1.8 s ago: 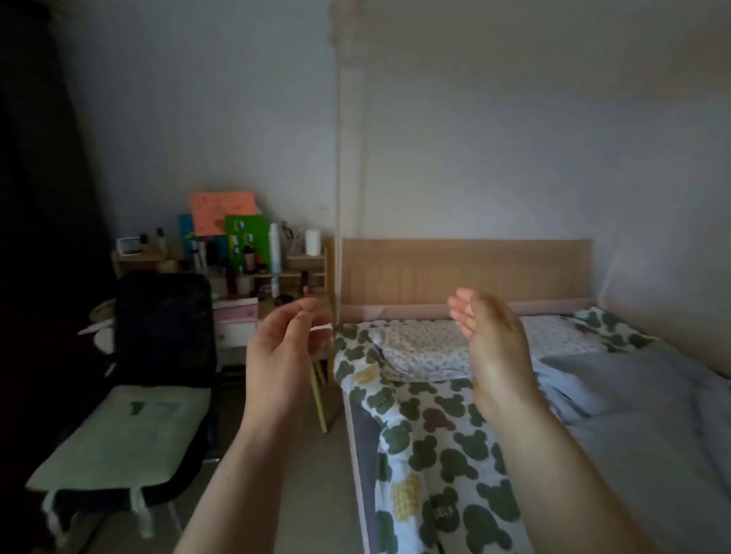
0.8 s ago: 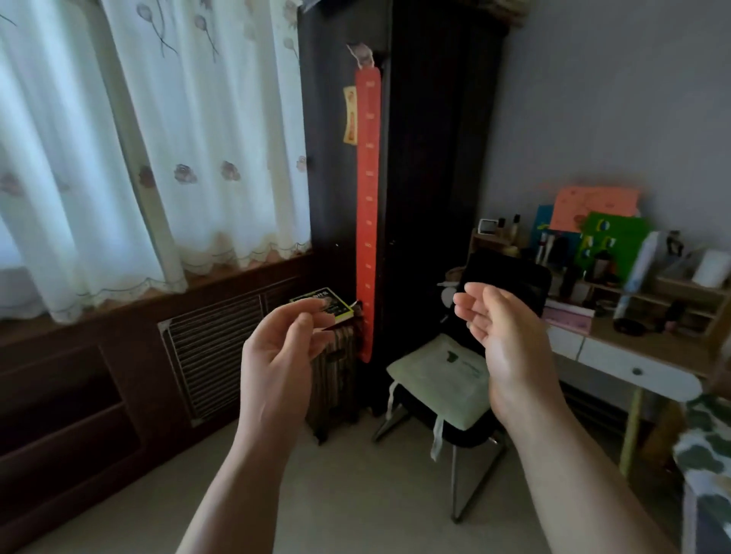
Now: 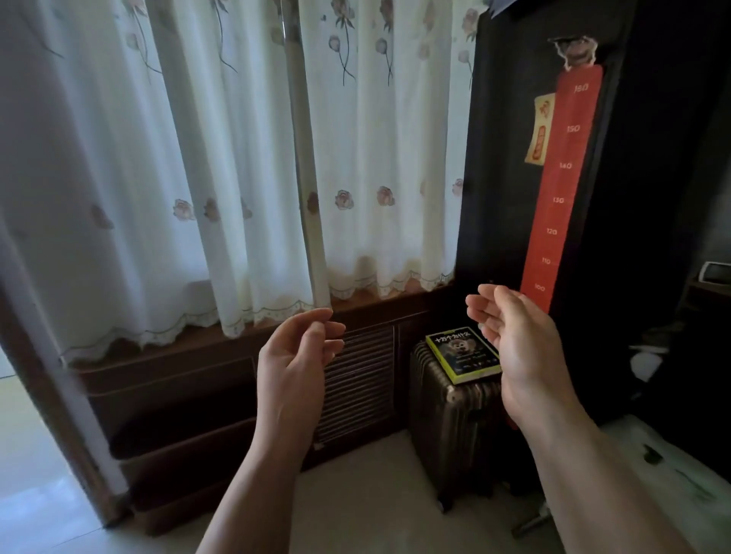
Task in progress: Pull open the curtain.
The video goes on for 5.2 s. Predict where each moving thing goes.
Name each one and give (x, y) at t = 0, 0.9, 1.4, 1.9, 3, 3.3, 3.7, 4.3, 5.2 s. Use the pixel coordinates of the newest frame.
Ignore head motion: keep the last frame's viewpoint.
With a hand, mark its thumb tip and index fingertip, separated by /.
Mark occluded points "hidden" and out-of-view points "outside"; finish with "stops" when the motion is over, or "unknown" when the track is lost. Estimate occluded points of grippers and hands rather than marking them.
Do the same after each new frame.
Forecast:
white rose-patterned curtain panel: (171, 183) (171, 183) (171, 183) (171, 183) (197, 167) (184, 165) (169, 165) (136, 161) (62, 156)
left hand: (315, 323)/(335, 314) (271, 240)/(274, 234) (249, 206)/(245, 199) (255, 201)/(231, 193) (207, 196)/(203, 205) (182, 200)/(177, 208) (154, 202)/(145, 208) (135, 199)/(122, 207) (26, 202)/(19, 207)
right hand: (497, 290)/(475, 286) (354, 224)/(350, 225) (313, 213)/(320, 206) (303, 207)/(319, 200) (261, 194)/(274, 174) (245, 192)/(267, 176) (227, 192)/(253, 176) (184, 170)/(206, 166) (104, 181)/(99, 181)

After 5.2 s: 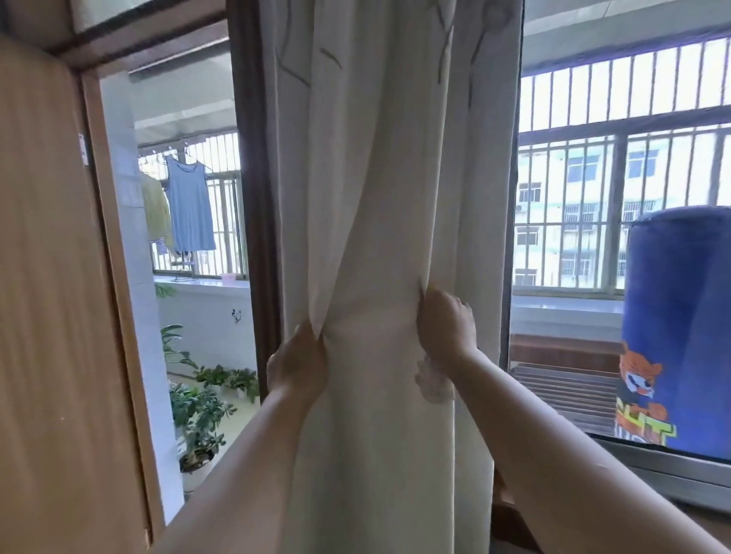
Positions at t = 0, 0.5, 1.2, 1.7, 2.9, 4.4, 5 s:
white rose-patterned curtain panel: (388, 251) (366, 231) (316, 204) (258, 221) (349, 245) hidden hidden
left hand: (320, 327)/(313, 330) (325, 265)/(291, 253) (260, 259)/(254, 267) (205, 271)/(197, 276) (547, 282)/(495, 233) outside outside
right hand: (436, 299)/(428, 294) (425, 235)/(494, 215) (361, 247)/(362, 240) (310, 261)/(312, 252) (635, 288)/(662, 254) unknown

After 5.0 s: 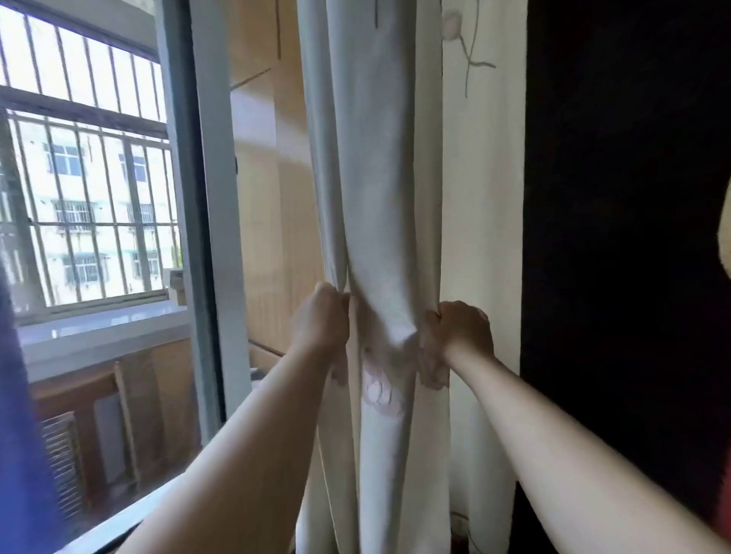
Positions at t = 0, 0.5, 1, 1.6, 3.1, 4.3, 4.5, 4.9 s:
white rose-patterned curtain panel: (405, 251) (454, 263) (494, 241) (471, 242) (463, 190) (466, 187) (466, 191) (465, 215)
left hand: (341, 288)/(331, 300) (433, 266)/(382, 260) (452, 257)/(435, 264) (425, 260)/(422, 267) (431, 242)/(433, 224) (437, 260)/(441, 251) (441, 257)/(444, 254) (433, 253)/(430, 247)
right hand: (438, 308)/(439, 334) (486, 307)/(511, 284) (516, 283)/(522, 284) (498, 276)/(490, 278) (478, 218)/(478, 199) (479, 206)/(478, 189) (474, 219)/(477, 187) (469, 216)/(476, 178)

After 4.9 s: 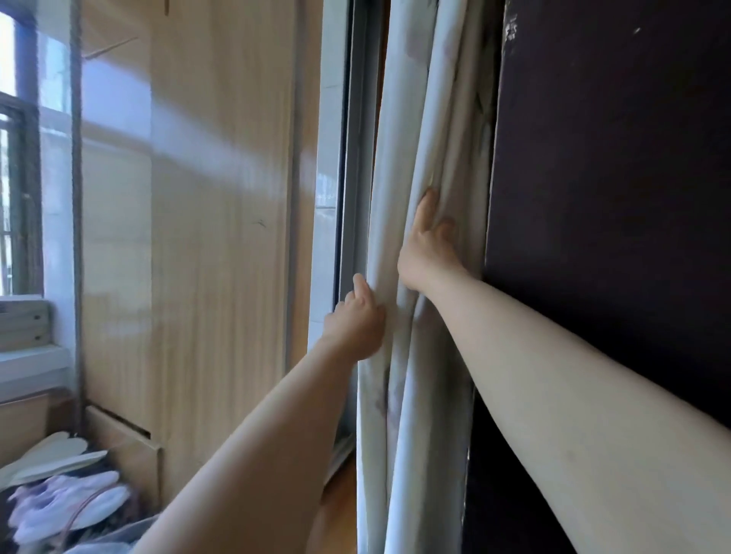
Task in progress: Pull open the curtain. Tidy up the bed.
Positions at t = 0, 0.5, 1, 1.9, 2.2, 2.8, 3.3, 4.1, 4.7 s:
white rose-patterned curtain panel: (423, 251) (477, 229) outside outside outside hidden hidden hidden hidden
left hand: (361, 312)/(356, 298) (370, 376)/(353, 313) (393, 477)/(324, 393) unknown
right hand: (424, 252)/(437, 189) (417, 302)/(406, 230) (519, 389)/(485, 284) unknown

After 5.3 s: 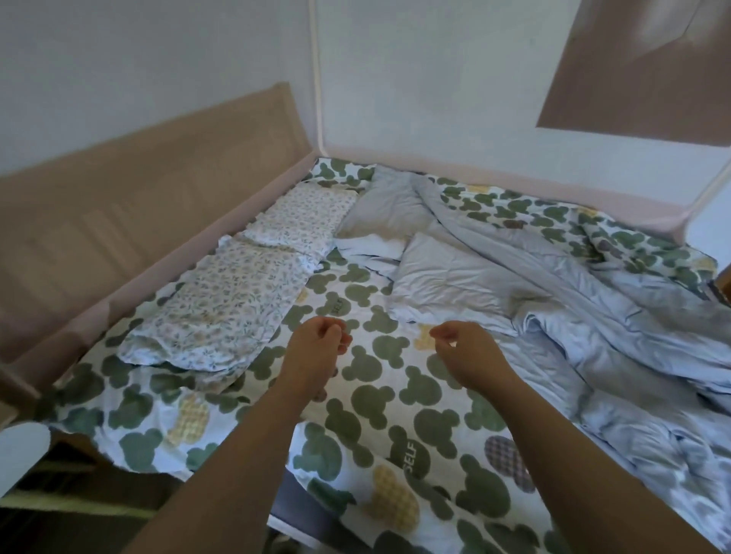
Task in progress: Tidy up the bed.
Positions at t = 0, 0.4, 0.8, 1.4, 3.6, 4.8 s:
light gray quilt: (554, 303) (554, 303) (554, 303) (554, 303) (403, 329) (402, 350)
green and white patterned bed sheet: (383, 388) (383, 388) (383, 388) (383, 388) (383, 388) (277, 448)
left hand: (333, 324)/(346, 325) (298, 262)/(308, 264) (297, 251)/(304, 253) (338, 287)/(341, 293) (257, 353)/(259, 352) (253, 451)/(258, 427)
right hand: (439, 338)/(430, 331) (366, 281)/(365, 280) (348, 277)/(346, 276) (380, 305)/(380, 301) (286, 371)/(286, 378) (288, 434)/(296, 438)

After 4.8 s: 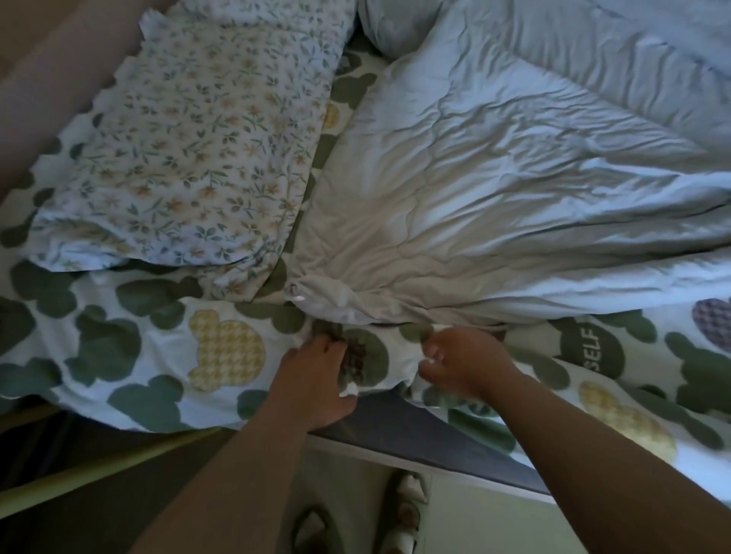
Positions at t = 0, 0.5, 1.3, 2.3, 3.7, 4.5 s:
light gray quilt: (525, 171) (525, 171) (499, 204) (486, 255) (408, 270) (317, 281)
green and white patterned bed sheet: (365, 360) (387, 347) (112, 343) (112, 343) (112, 343) (105, 344)
left hand: (357, 390)/(345, 347) (323, 339)/(332, 317) (293, 327)/(276, 321) (233, 403)/(214, 351) (203, 378)/(186, 368) (70, 354)/(47, 376)
right hand: (419, 359)/(429, 361) (445, 366)/(436, 336) (442, 364)/(431, 332) (348, 409)/(353, 414) (298, 341)/(294, 306) (143, 376)/(134, 339)

